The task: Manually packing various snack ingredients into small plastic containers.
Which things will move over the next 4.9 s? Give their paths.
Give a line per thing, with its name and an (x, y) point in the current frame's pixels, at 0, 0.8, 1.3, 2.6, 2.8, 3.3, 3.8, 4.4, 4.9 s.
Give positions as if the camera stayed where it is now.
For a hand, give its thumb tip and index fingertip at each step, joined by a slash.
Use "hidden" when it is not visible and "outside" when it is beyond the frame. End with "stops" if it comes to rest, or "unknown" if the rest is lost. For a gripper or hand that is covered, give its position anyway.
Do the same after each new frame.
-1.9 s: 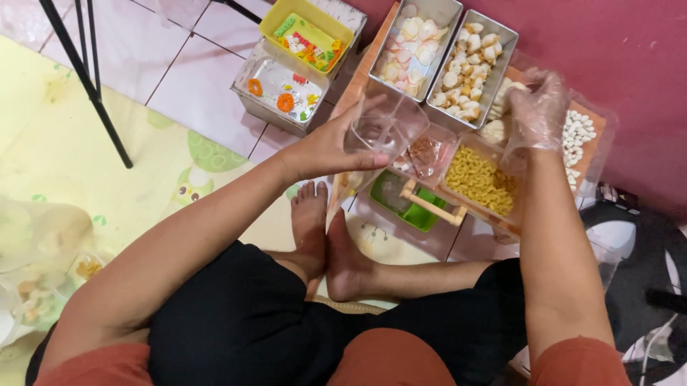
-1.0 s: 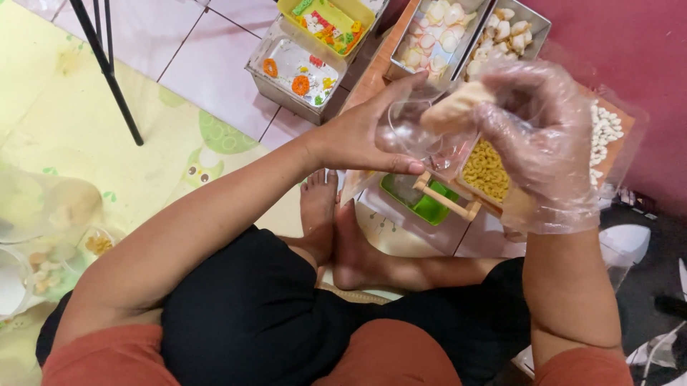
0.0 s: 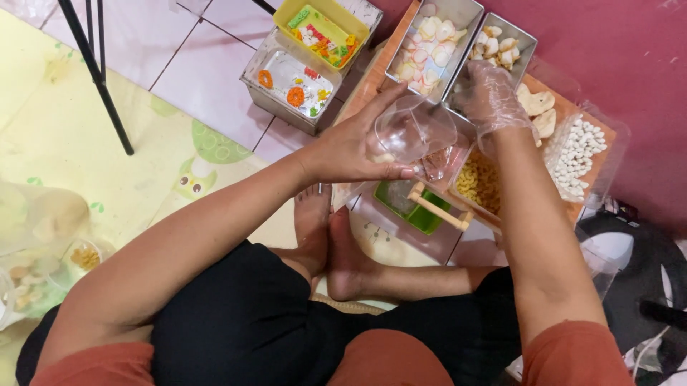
clear plastic pouch: (411, 131) (411, 138) (399, 119) (401, 122) (392, 115) (382, 107) (397, 123) (406, 148) (394, 130)
flat oval cracker: (382, 153) (384, 155) (384, 141) (387, 128) (378, 122) (376, 118) (383, 136) stops
red seasoning sachet: hidden hidden hidden hidden hidden (428, 155) (459, 126) (394, 153) hidden
left hand: (410, 178)/(407, 83) (412, 186)/(408, 76) (414, 165)/(383, 46) (412, 158)/(399, 60) (408, 153)/(388, 61) (398, 136)/(382, 58) (404, 165)/(398, 80) (409, 191)/(415, 104) (403, 169)/(399, 84)
right hand: (461, 99)/(460, 85) (449, 116)/(465, 102) (503, 77)/(502, 72) (483, 64)/(486, 67) (449, 128)/(442, 132) (436, 157)/(435, 160) (484, 128)/(473, 118) (432, 133)/(428, 117) (401, 157)/(399, 102)

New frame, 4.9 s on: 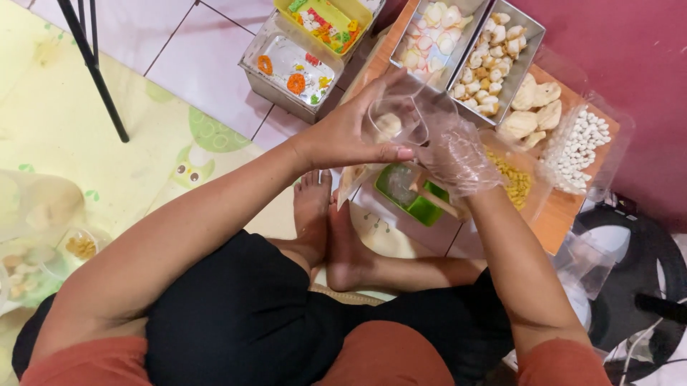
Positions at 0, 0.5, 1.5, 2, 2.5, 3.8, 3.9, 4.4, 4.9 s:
clear plastic pouch: (399, 116) (395, 111) (397, 112) (412, 132) (421, 139) (419, 212) (422, 209) (416, 202) (420, 207)
flat oval cracker: (388, 125) (383, 123) (381, 125) (392, 141) (410, 151) (417, 209) (417, 205) (418, 200) (427, 207)
red seasoning sachet: hidden hidden hidden hidden hidden (396, 220) (398, 215) (401, 206) (408, 209)
small clear seasoning sachet: hidden hidden (424, 133) (439, 121) (440, 147) hidden hidden hidden hidden
ridged oval cracker: hidden hidden hidden hidden hidden (556, 143) (556, 143) (523, 123) (559, 136)
left hand: (408, 156)/(406, 67) (405, 150)/(399, 69) (405, 153)/(401, 73) (413, 175)/(416, 92) (425, 191)/(434, 107) (412, 195)/(405, 189) (413, 193)/(407, 184) (411, 183)/(406, 178) (425, 183)/(414, 185)
right hand: (405, 145)/(403, 88) (428, 113)/(423, 123) (436, 119)/(441, 121) (440, 118)/(456, 104) (469, 155)/(445, 148) (545, 202)/(536, 189) (552, 156)/(547, 156) (527, 139)/(541, 108) (570, 152)/(609, 134)

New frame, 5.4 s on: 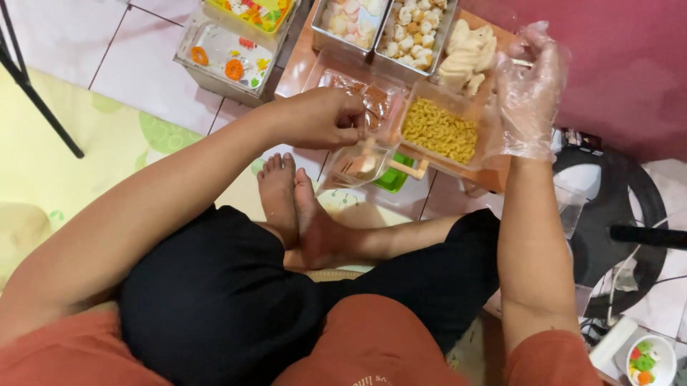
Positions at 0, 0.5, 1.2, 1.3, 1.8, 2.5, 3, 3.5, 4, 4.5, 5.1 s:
clear plastic pouch: (357, 163) (351, 156) (327, 161) (324, 164) (334, 170) (337, 161) (346, 169) (351, 172) stops
flat oval cracker: (365, 164) (355, 155) (330, 165) (329, 167) (337, 174) (339, 165) (348, 174) stops
red seasoning sachet: (347, 166) (338, 172) (326, 172) (327, 176) hidden hidden hidden hidden hidden hidden hidden
small clear plastic bag: hidden hidden hidden hidden hidden hidden hidden hidden hidden (409, 210) (449, 167)
left hand: (361, 138)/(340, 137) (346, 145)/(343, 147) (340, 146)/(344, 143) (344, 149)/(349, 146) (326, 168)/(327, 160) (323, 156)/(322, 143) (296, 171)/(297, 166) (327, 191)/(320, 191) (322, 193)/(322, 192) (306, 143)/(307, 141) (453, 163)/(453, 145)
right hand: (504, 57)/(523, 35) (490, 145)/(493, 140) (366, 173)/(361, 153) (359, 177)/(356, 164) (371, 191)/(371, 188) (375, 194)/(384, 182) (371, 172)/(377, 161) (373, 177)/(378, 173) (384, 180)/(386, 182) (403, 206)/(400, 203) (451, 165)/(443, 153)

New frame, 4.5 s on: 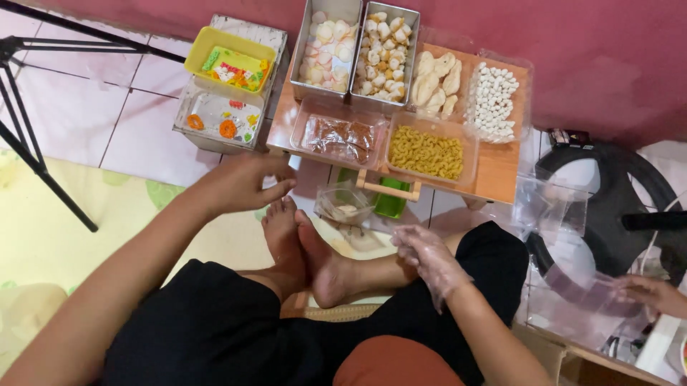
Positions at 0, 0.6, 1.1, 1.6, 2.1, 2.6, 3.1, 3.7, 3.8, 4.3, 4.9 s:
small clear plastic bag: (406, 234) (427, 187) (425, 173) (410, 168) (399, 154) (400, 149) (394, 153) (392, 153) (392, 153) (387, 152) (383, 151)
left hand: (292, 187)/(293, 185) (423, 185)/(421, 168) (409, 162)/(408, 159) (404, 163)/(402, 159) (396, 134)/(379, 119) (397, 148)/(388, 146) (393, 142)/(387, 139) (393, 141)/(390, 144) (389, 141)/(386, 140) (390, 139)/(388, 139) (382, 143)/(372, 148)
right hand: (398, 230)/(396, 228) (429, 186)/(420, 176) (449, 178)/(426, 176) (429, 166)/(427, 161) (417, 150)/(420, 153) (392, 154)/(405, 150) (398, 145)/(408, 144) (395, 144)/(404, 135) (396, 143)/(402, 133) (391, 140)/(396, 129) (397, 144)/(386, 143)

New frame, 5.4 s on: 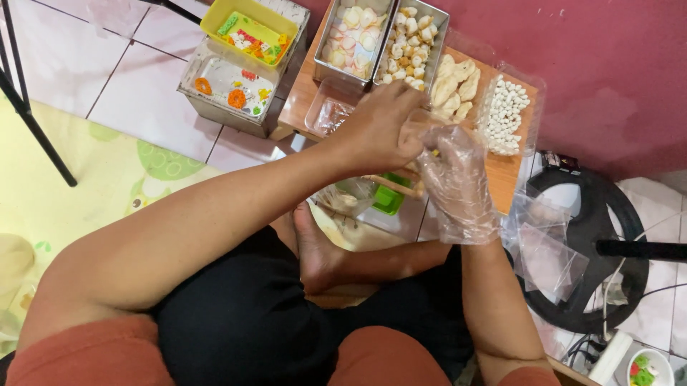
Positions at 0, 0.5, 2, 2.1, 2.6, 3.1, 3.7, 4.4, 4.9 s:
small clear plastic bag: (416, 137) (422, 127) (425, 140) (429, 139) (448, 137) (452, 136) (456, 135) stops
left hand: (418, 144)/(432, 106) (440, 144)/(442, 113) (428, 158)/(430, 126) (428, 158)/(432, 127) (446, 155)/(447, 127) (453, 155)/(455, 128) stops
right hand: (418, 144)/(420, 146) (438, 134)/(440, 134) (441, 149)/(438, 136) (448, 149)/(444, 134) (466, 138)/(468, 119) (465, 136)/(469, 118) (472, 128)/(475, 115) (483, 127)/(474, 106) (484, 125)/(471, 104)

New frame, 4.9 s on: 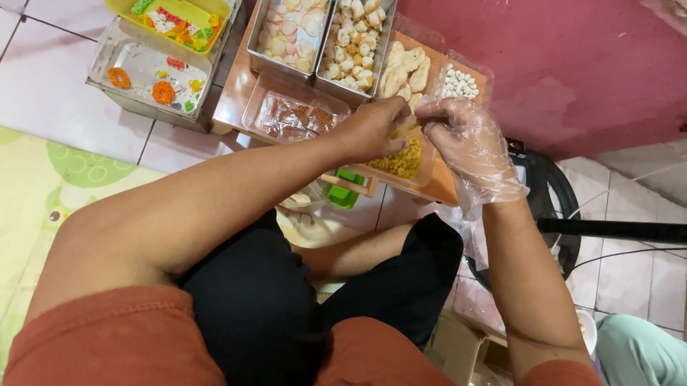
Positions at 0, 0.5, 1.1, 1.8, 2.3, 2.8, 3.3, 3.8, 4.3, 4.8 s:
small clear plastic bag: (406, 129) (397, 125) (393, 128) (404, 130) (404, 128) (393, 123) (394, 122) (389, 128) (349, 145) (309, 174)
left hand: (405, 148)/(406, 119) (400, 147)/(400, 115) (399, 145)/(399, 115) (406, 149)/(407, 120) (404, 145)/(405, 116) (399, 138)/(397, 111) (398, 138)/(397, 107) (387, 121)/(391, 104) (353, 130)/(351, 132) (306, 121)/(304, 112)
right hand: (432, 126)/(418, 103) (394, 167)/(397, 148) (396, 146)/(398, 145) (415, 120)/(423, 104) (424, 117)/(432, 99) (401, 143)/(404, 138) (434, 122)/(434, 117) (406, 126)/(410, 114) (364, 135)/(370, 147) (325, 174)/(329, 174)

